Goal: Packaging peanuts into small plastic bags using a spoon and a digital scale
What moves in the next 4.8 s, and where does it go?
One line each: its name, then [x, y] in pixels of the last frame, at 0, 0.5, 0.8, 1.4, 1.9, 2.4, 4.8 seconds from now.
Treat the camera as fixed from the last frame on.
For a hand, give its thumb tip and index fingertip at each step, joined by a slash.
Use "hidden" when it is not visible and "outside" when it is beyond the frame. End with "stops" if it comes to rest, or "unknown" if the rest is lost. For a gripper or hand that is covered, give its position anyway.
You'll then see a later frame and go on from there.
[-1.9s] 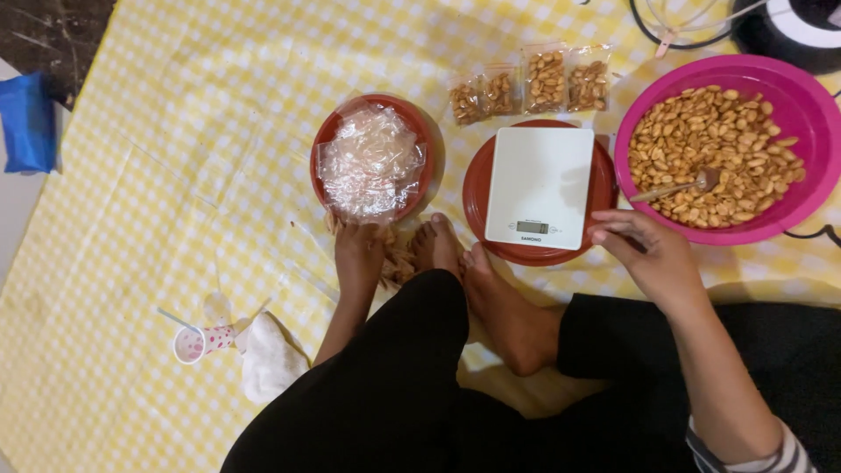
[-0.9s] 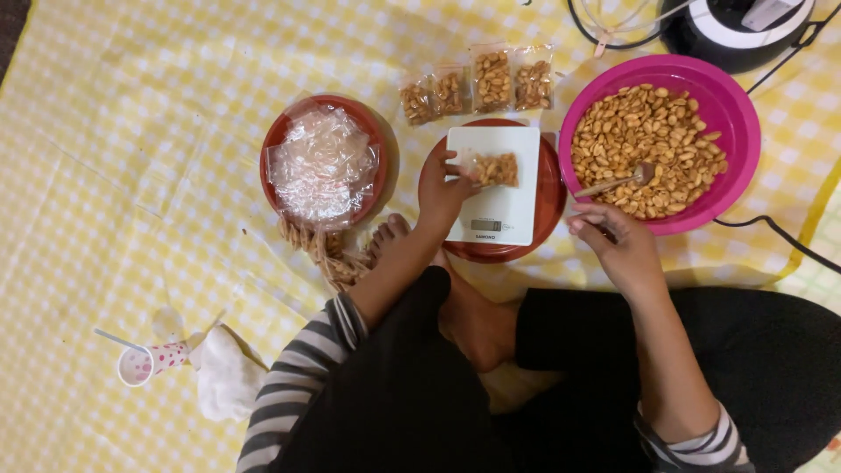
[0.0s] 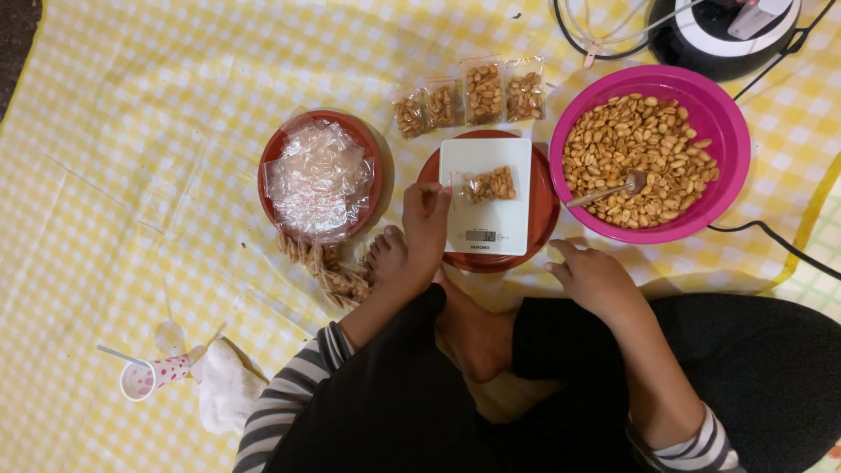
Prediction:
left hand: [447, 186]/[441, 189] [450, 190]/[452, 197] [442, 187]/[454, 202] [447, 176]/[460, 208] [453, 209]/[464, 201] [438, 184]/[466, 201] [437, 188]/[446, 192]
right hand: [553, 267]/[550, 246] [550, 273]/[548, 247] [542, 278]/[536, 264] [604, 326]/[578, 320] [529, 310]/[556, 313] [603, 204]/[590, 240] unknown

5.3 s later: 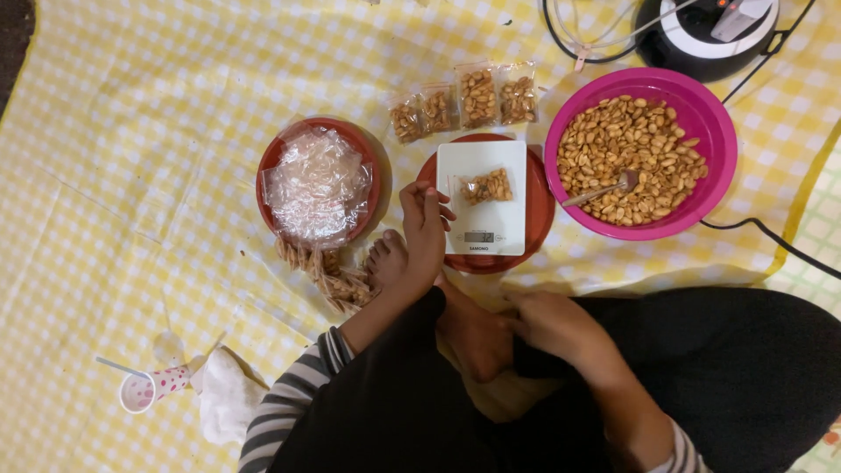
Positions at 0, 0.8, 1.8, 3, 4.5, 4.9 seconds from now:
small clear bag of peanuts: [484, 187] [475, 191] [514, 243] [519, 238] [538, 226] [564, 210]
metal spoon: [602, 191] [602, 191] [602, 191] [612, 187] [589, 220] [619, 204]
left hand: [428, 193]/[429, 185] [437, 194]/[430, 184] [517, 268]/[522, 230] [536, 257]/[535, 229] [554, 247]/[543, 206] [573, 233]/[566, 188]
right hand: [510, 324]/[507, 304] [466, 215]/[467, 175] [509, 266]/[514, 222] [574, 218]/[577, 192] [636, 210]/[619, 204] [674, 196]/[658, 189]

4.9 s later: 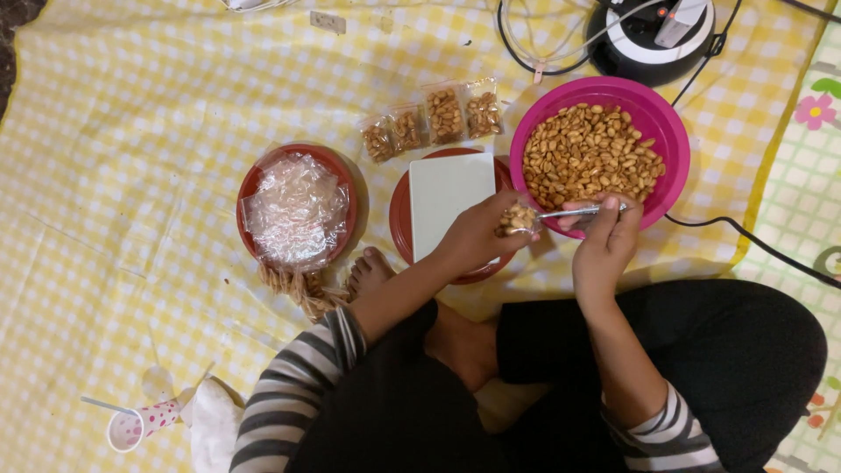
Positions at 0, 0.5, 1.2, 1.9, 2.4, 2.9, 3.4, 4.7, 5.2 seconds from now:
small clear bag of peanuts: [518, 219] [531, 204] [540, 201] [538, 200] [527, 200] [529, 200] [530, 207] [493, 195] [446, 196]
metal spoon: [570, 212] [585, 203] [595, 199] [594, 201] [618, 173] [570, 206] [571, 205] [608, 178] [606, 180]
left hand: [533, 241]/[524, 200] [544, 227]/[537, 185] [549, 216]/[541, 181] [546, 220]/[538, 184] [538, 219]/[528, 182] [541, 223]/[531, 182] [543, 228]/[532, 188] [517, 206]/[496, 182] [460, 186]/[431, 187]
right hand: [620, 201]/[606, 196] [638, 198]/[625, 193] [643, 194]/[631, 190] [650, 193]/[637, 191] [666, 187]/[646, 182] [608, 203]/[587, 201] [627, 198]/[608, 196] [661, 186]/[638, 178] [659, 185]/[638, 178]

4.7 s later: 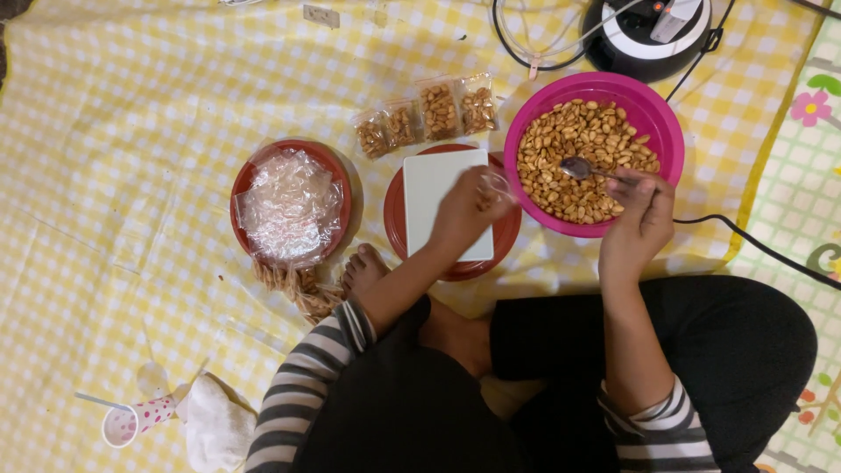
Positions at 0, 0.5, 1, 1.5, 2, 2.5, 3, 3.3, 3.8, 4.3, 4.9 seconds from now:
small clear bag of peanuts: [489, 191] [442, 192] [439, 195] [439, 195] [441, 193] stops
metal spoon: [605, 173] [603, 175] [599, 177] [599, 177] [609, 176] [580, 187] [621, 147] [573, 198] [568, 171] [570, 189] [570, 189]
left hand: [513, 202]/[492, 177] [456, 181]/[427, 183] [426, 167]/[406, 167] [431, 173]/[411, 174] [447, 183]/[418, 179] [453, 187]/[420, 184] [452, 188]/[419, 182] [452, 189]/[419, 181] [457, 196]/[421, 180] [459, 204]/[423, 179] [456, 205]/[423, 179]
right hand: [657, 181]/[634, 173] [654, 180]/[634, 173] [650, 181]/[635, 172] [649, 180]/[635, 172] [656, 180]/[641, 174] [584, 186]/[578, 179] [608, 195]/[615, 153] [588, 205]/[574, 191] [576, 191]/[567, 177] [576, 189]/[573, 180] [572, 190]/[568, 175]

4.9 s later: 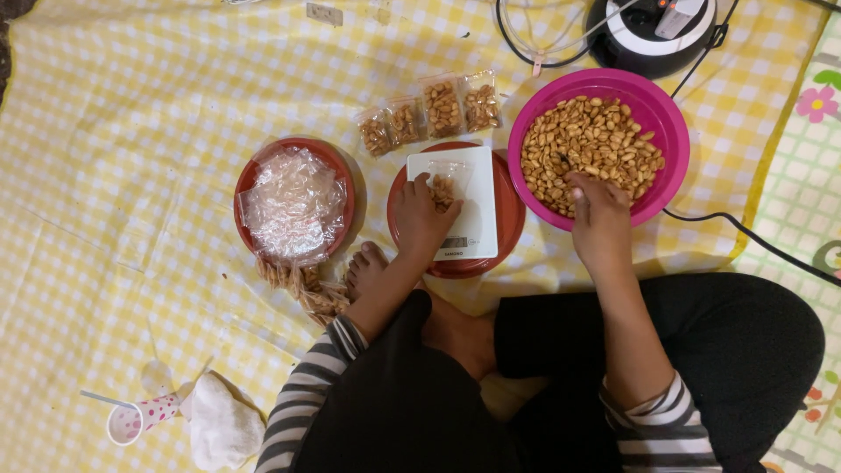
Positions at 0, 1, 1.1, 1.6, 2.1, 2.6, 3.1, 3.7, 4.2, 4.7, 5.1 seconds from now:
small clear bag of peanuts: [444, 188] [475, 190] [474, 195] [477, 199] [482, 202] [489, 207] [483, 206] [475, 200] [452, 180] [451, 188] [451, 188]
metal spoon: [576, 189] [538, 195] [535, 197] [532, 201] [521, 208] [531, 206] [548, 199] [627, 169] [631, 172] [636, 172] [639, 158]
left hand: [460, 205]/[427, 179] [473, 209]/[471, 175] [479, 211]/[471, 175] [493, 211]/[471, 179] [492, 215]/[478, 183] [498, 223]/[486, 187] [497, 220]/[484, 186] [493, 213]/[467, 181] [471, 184]/[444, 171] [445, 169]/[424, 159] [442, 168]/[422, 159]
right hand: [578, 190]/[573, 174] [568, 202]/[543, 190] [564, 203]/[541, 191] [555, 209]/[535, 194] [537, 217]/[521, 207] [563, 199]/[536, 200] [586, 193]/[557, 192] [644, 187]/[633, 166] [652, 188]/[637, 168] [655, 188]/[643, 166] [654, 192]/[647, 162]

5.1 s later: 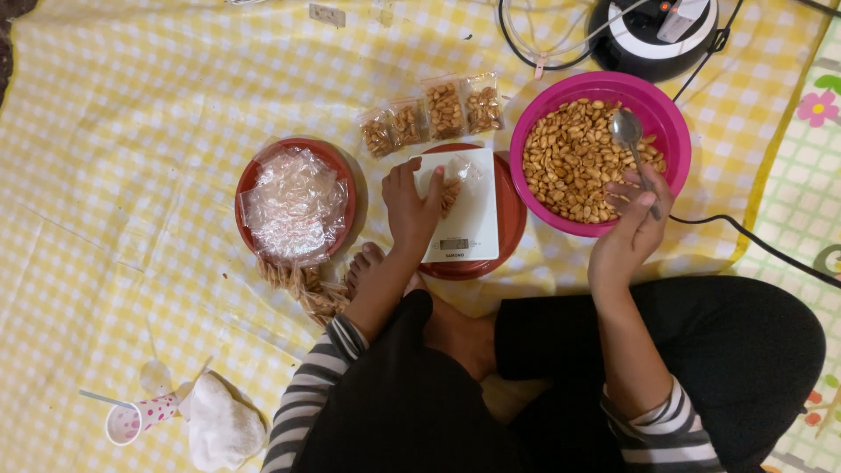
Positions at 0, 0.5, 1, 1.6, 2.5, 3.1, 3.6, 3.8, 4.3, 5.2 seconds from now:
small clear bag of peanuts: [451, 189] [451, 189] [452, 191] [475, 200] [487, 210] [496, 215] [495, 211] [490, 206] [451, 196] [454, 202]
metal spoon: [639, 160] [616, 158] [601, 167] [535, 203] [525, 212] [537, 211] [552, 202] [570, 195] [603, 171] [606, 173]
left hand: [442, 170]/[421, 160] [442, 173]/[421, 164] [466, 201]/[441, 167] [482, 211]/[476, 179] [491, 222]/[488, 185] [502, 231]/[499, 193] [500, 225]/[493, 190] [497, 218]/[490, 183] [470, 197]/[440, 170] [438, 181]/[414, 166]
right hand: [654, 195]/[647, 164] [639, 193]/[631, 169] [622, 189]/[610, 170] [567, 210]/[544, 199] [547, 207]/[527, 206] [574, 197]/[544, 201] [593, 192]/[563, 194] [614, 190]/[584, 188] [612, 180]/[607, 167] [627, 180]/[612, 171]

